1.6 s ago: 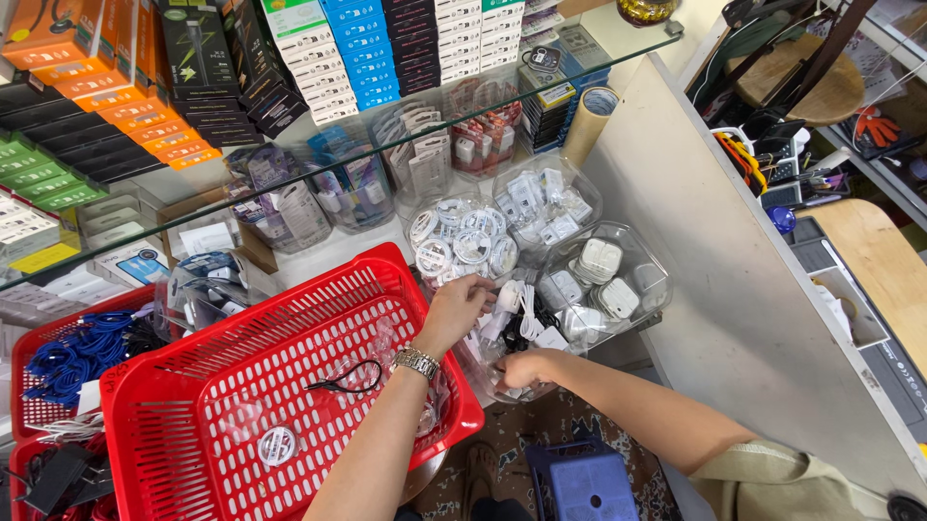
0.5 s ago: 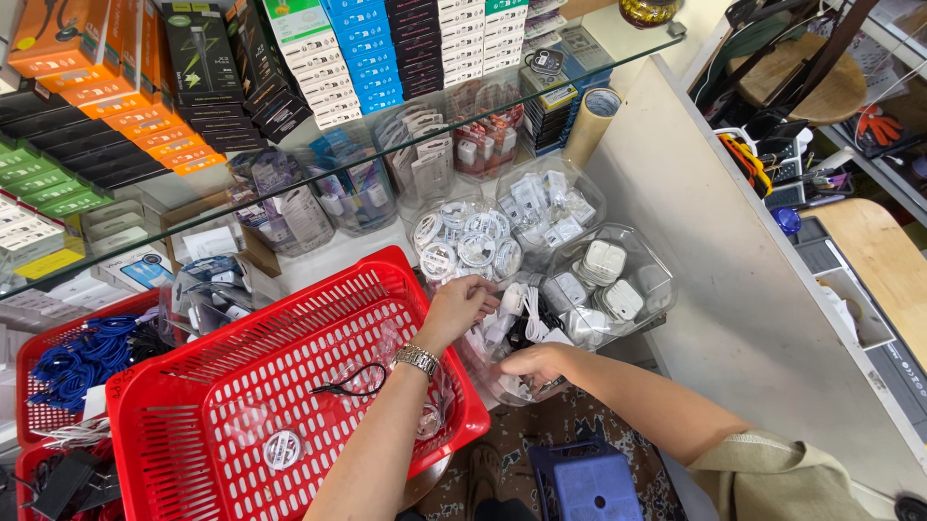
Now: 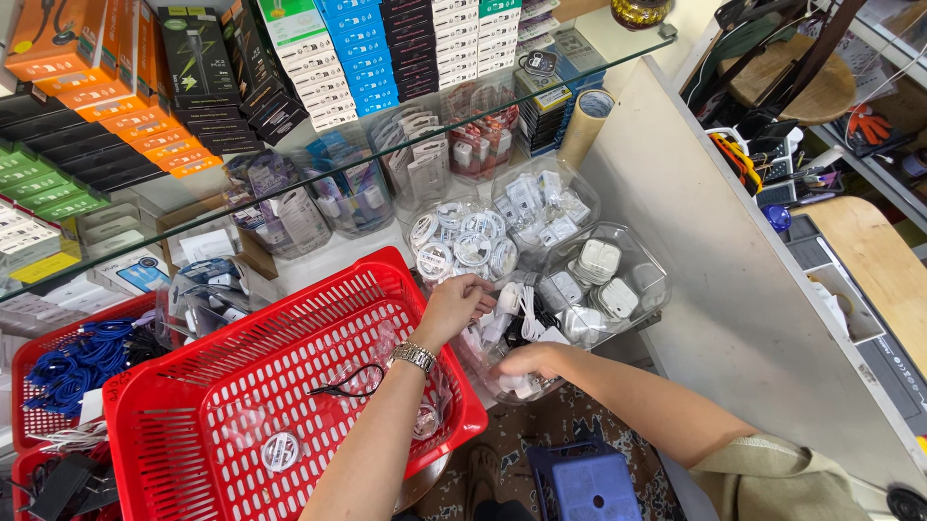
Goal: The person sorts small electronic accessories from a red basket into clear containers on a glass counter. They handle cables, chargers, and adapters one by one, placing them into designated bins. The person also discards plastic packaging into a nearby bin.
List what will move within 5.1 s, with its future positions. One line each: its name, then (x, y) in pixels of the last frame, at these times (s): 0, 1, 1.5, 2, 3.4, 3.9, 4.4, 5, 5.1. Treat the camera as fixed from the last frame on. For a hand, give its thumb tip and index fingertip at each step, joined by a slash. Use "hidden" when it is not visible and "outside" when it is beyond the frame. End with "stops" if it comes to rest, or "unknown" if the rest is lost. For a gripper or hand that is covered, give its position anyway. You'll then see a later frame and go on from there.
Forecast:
coiled white cable with round label: (280, 452) (280, 452) (280, 452) (280, 452) (329, 405) (385, 339) (480, 234) hidden hidden
coiled white cable in clear wrap: (424, 421) (424, 421) (424, 421) (424, 421) (424, 421) (432, 417) (443, 249) hidden hidden
left hand: (479, 288)/(492, 289) (480, 286)/(492, 287) (492, 293)/(493, 290) (488, 309)/(490, 309) (334, 400)/(329, 379) (425, 409)/(423, 394) (436, 243)/(427, 235) (453, 334)/(440, 352) (455, 345)/(447, 349)
right hand: (494, 377)/(499, 381) (490, 366)/(505, 376) (497, 309)/(510, 276) (533, 303)/(527, 292) (350, 391)/(347, 370) (409, 335)/(415, 317) (491, 243)/(504, 212) (465, 251)/(468, 229) (459, 257)/(461, 238)

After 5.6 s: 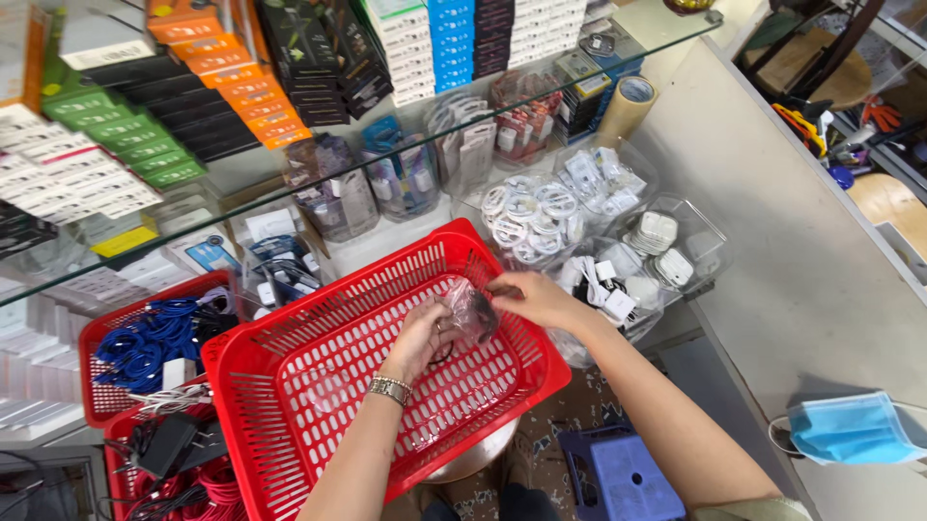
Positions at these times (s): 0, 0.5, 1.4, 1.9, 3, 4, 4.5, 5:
short black cable: (440, 352) (440, 352) (440, 352) (440, 352) (316, 343) (474, 273) (605, 267) (591, 293)
small dark accessory in plastic bag: (471, 311) (468, 294) (585, 309) hidden hidden hidden hidden hidden
small clear plastic bag: (424, 363) (424, 363) (424, 363) (424, 363) (383, 367) (412, 364) (427, 363) (427, 363)
left hand: (447, 309)/(454, 304) (459, 293)/(471, 290) (546, 288)/(554, 287) (395, 320)/(398, 316) (344, 359)/(342, 362) (488, 302)/(491, 300) (563, 278)/(569, 278) (538, 274)/(545, 268)
right hand: (494, 302)/(491, 289) (484, 301)/(474, 287) (594, 327)/(596, 327) (481, 299)/(482, 295) (393, 360)/(387, 352) (477, 292)/(488, 288) (606, 262)/(598, 263) (590, 273)/(598, 253)

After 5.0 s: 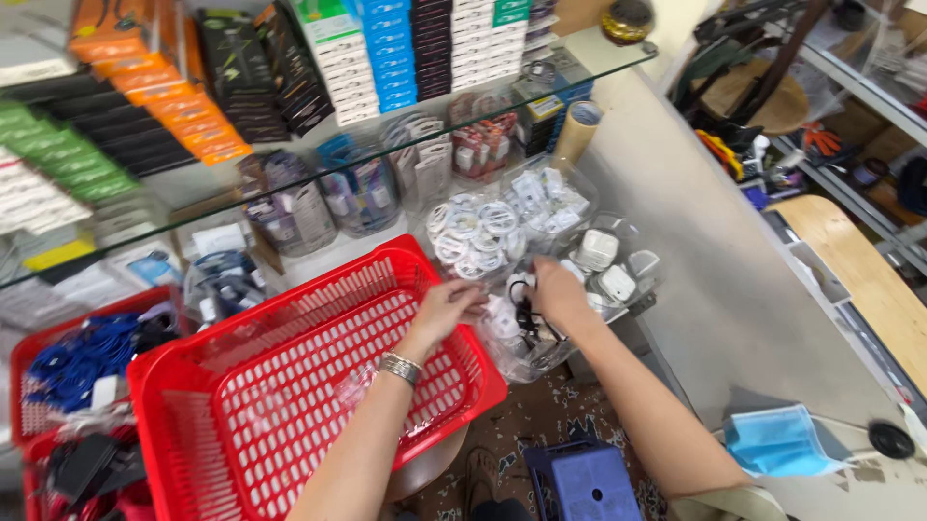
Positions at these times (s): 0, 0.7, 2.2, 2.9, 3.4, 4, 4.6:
short black cable: (523, 311) (545, 310) stops
clear plastic wrapper: (265, 417) (258, 411) (218, 408) (235, 380) (181, 439) outside outside
small clear plastic bag: (356, 386) (350, 396) (318, 385) (269, 386) (220, 437) outside outside
left hand: (473, 292)/(482, 286) (280, 399)/(273, 400) (267, 413)/(255, 411) (263, 365)/(266, 365) (195, 428)/(188, 421) outside outside
right hand: (525, 290)/(532, 271) (369, 418)/(358, 372) (322, 391)/(326, 366) (257, 385)/(260, 372) (217, 417)/(203, 411) outside outside

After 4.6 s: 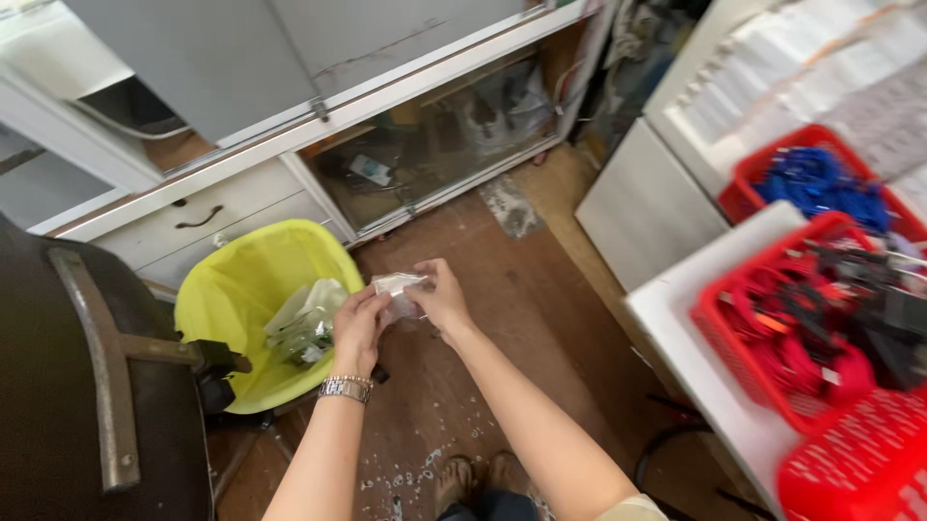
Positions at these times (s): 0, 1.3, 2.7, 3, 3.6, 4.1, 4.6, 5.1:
red plastic basket: (869, 470) (869, 470) outside outside outside stops
left hand: (385, 298)/(379, 288) (454, 247)/(461, 243) outside outside outside outside outside outside
right hand: (408, 293)/(416, 271) (470, 241)/(465, 232) outside outside outside outside outside outside

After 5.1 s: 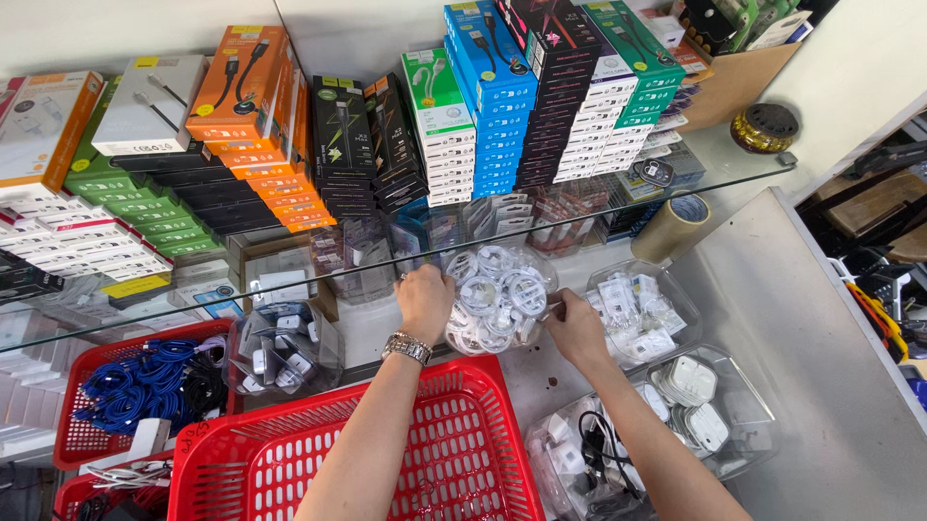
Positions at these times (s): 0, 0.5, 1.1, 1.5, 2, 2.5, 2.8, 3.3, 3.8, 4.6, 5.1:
clear container of coiled white cables: (495, 298) (421, 310) (378, 327) (379, 330) (370, 320) stops
clear container of bagged white cables: (637, 316) (637, 316) (637, 316) (637, 316) (637, 316) (631, 313) (634, 316) (596, 281) (505, 290) (533, 276) (471, 304)
empty clear container: hidden (513, 289) (513, 289) (513, 289) (513, 289) (513, 289) (513, 289) (513, 289) (554, 280) (617, 267) (609, 267)
left hand: (447, 277)/(437, 286) (369, 286)/(360, 297) (330, 309)/(332, 311) (340, 313)/(337, 315) (507, 295)/(508, 292) (605, 314)/(589, 309) (607, 320)/(602, 319) (556, 284)/(541, 272) (468, 284)/(459, 266) (492, 277)/(480, 260) (436, 309)/(425, 297)
right hand: (548, 316)/(552, 303) (474, 303)/(476, 293) (422, 326)/(426, 319) (419, 329)/(418, 321) (519, 289)/(518, 278) (677, 301)/(678, 293) (682, 297)/(674, 286) (645, 259)/(642, 250) (563, 303)/(554, 292) (601, 268)/(603, 267) (514, 298)/(503, 284)

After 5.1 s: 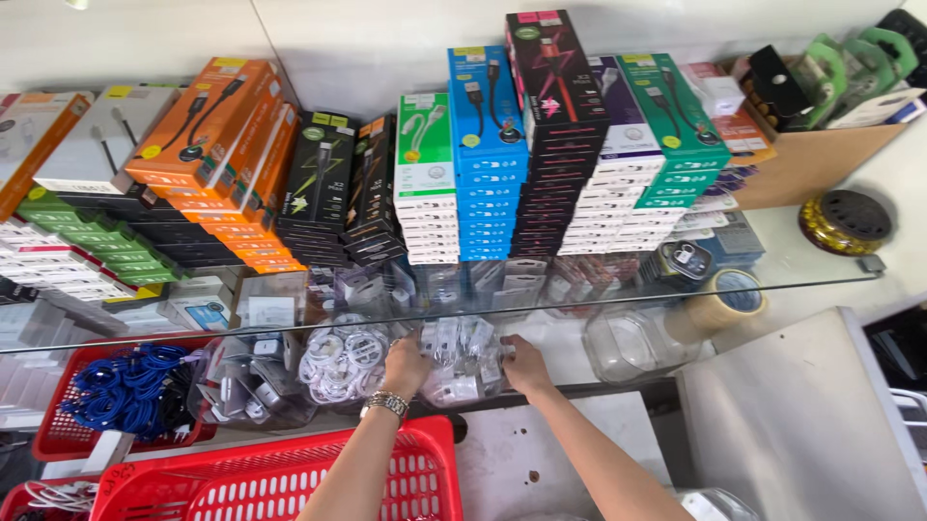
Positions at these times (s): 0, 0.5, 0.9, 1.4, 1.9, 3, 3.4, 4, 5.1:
clear container of bagged white cables: (461, 359) (452, 355) (441, 349) stops
clear container of mixed chargers and cables: outside outside outside outside outside (537, 346) (531, 343) (549, 357) (549, 357)
clear container of white earphone cases: (710, 507) (710, 507) (710, 507) (710, 507) (710, 507) (710, 507) (710, 507) (710, 507) (658, 328)
left hand: (425, 355)/(417, 338) (443, 353)/(417, 326) (536, 389)/(539, 376) (538, 500)/(551, 491) (517, 465)/(539, 460) (501, 351)/(494, 347) (503, 350)/(486, 337) (640, 482)/(624, 461) (612, 316)/(589, 288)
right hand: (510, 359)/(503, 340) (482, 363)/(482, 341) (545, 368)/(540, 355) (649, 485)/(647, 460) outside/(605, 508) (575, 334)/(577, 318) (560, 331)/(570, 311) (689, 424)/(692, 411) (729, 353)/(729, 317)

